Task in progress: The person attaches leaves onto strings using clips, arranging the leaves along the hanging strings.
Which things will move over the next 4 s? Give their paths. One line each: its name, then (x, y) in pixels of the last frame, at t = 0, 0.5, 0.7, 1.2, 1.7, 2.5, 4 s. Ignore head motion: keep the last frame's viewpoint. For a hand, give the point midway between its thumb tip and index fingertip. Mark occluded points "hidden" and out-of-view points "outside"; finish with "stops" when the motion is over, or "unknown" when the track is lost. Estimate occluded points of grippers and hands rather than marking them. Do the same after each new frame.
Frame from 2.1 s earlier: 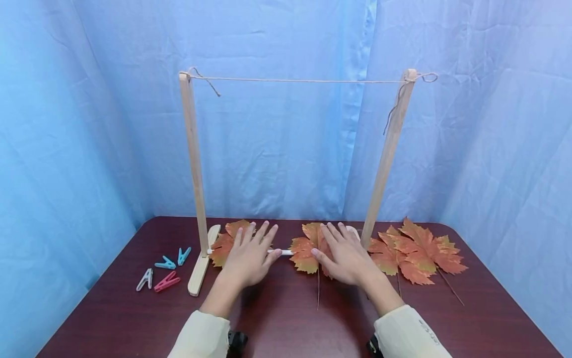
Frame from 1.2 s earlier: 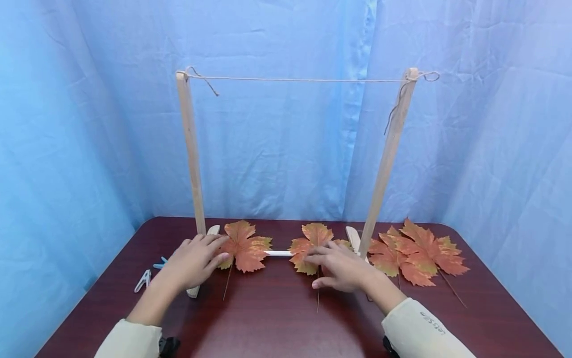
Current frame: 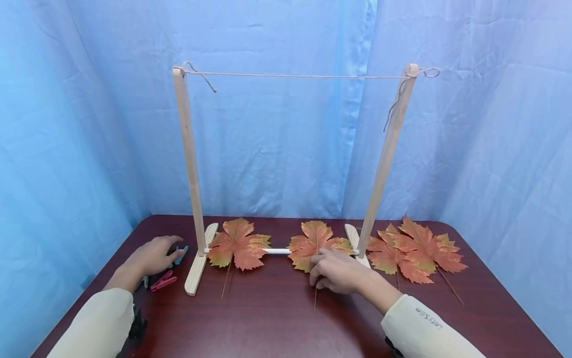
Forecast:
orange maple leaf: (316, 244) (318, 244) (318, 244) (319, 239) (317, 233) (326, 225) (333, 215)
turquoise clothespin: (181, 256) (181, 256) (179, 253) (179, 249) (180, 247) (180, 247) (230, 226)
left hand: (191, 246) (189, 245) (191, 245) (194, 244) (194, 246) (194, 246) (239, 224)
right hand: (318, 284) (316, 285) (316, 285) (311, 278) (307, 265) (315, 231) (337, 179)

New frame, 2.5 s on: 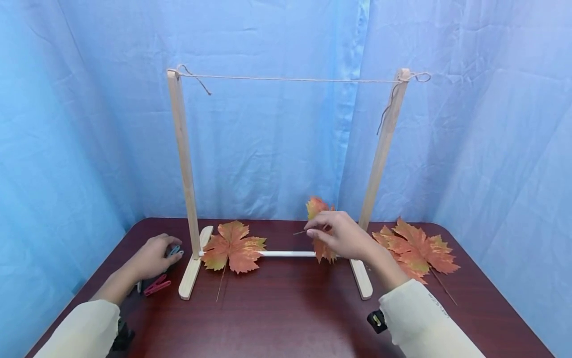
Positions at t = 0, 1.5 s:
orange maple leaf: (321, 227) (327, 216)
turquoise clothespin: (174, 250) (225, 228)
left hand: (189, 249) (234, 226)
right hand: (310, 233) (331, 182)

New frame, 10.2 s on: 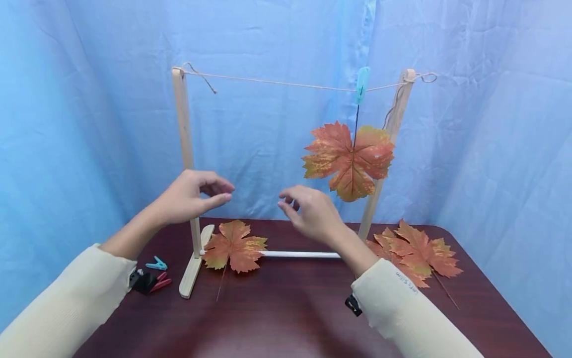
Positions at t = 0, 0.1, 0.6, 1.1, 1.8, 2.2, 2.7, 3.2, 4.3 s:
orange maple leaf: (234, 247) (234, 247) (234, 247) (234, 247) (234, 247) (233, 245) (242, 247) (256, 245) (274, 250)
turquoise clothespin: (157, 265) (157, 265) (157, 265) (157, 265) (157, 267) (159, 266) (158, 265) (159, 264) (160, 248)
left hand: (238, 195) (231, 209) (195, 249) (170, 261) (166, 265) (167, 264) (167, 264) (167, 262) (167, 247)
right hand: (283, 203) (278, 210) (254, 242) (234, 266) (226, 282) (227, 284) (225, 282) (230, 278) (251, 246)

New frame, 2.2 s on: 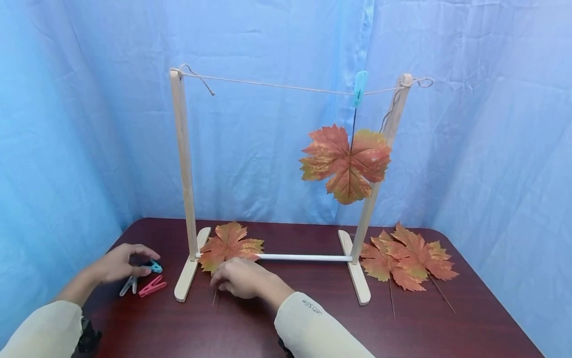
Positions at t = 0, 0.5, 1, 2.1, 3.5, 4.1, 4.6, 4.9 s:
orange maple leaf: (230, 247) (238, 248) (253, 247) (271, 252) (280, 226) (290, 218) (300, 213) (307, 205)
turquoise clothespin: (155, 266) (154, 266) (155, 265) (157, 248) (169, 203) (178, 189) (198, 175) (209, 162)
left hand: (163, 264) (163, 264) (164, 263) (164, 248) (172, 199) (181, 185) (202, 170) (216, 157)
right hand: (223, 285) (222, 284) (226, 279) (248, 247) (278, 193) (290, 175) (301, 159) (307, 148)

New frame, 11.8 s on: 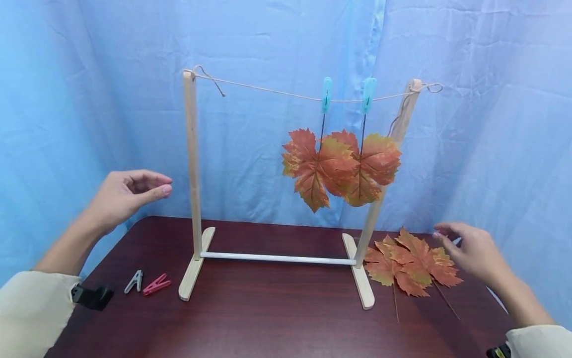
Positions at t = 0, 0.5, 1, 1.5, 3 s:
orange maple leaf: (427, 262) (427, 262) (427, 262) (421, 261) (404, 259)
left hand: (178, 187) (171, 229) (163, 261) (154, 265) (151, 277)
right hand: (435, 231) (437, 266) (431, 282) (433, 279) (400, 273)

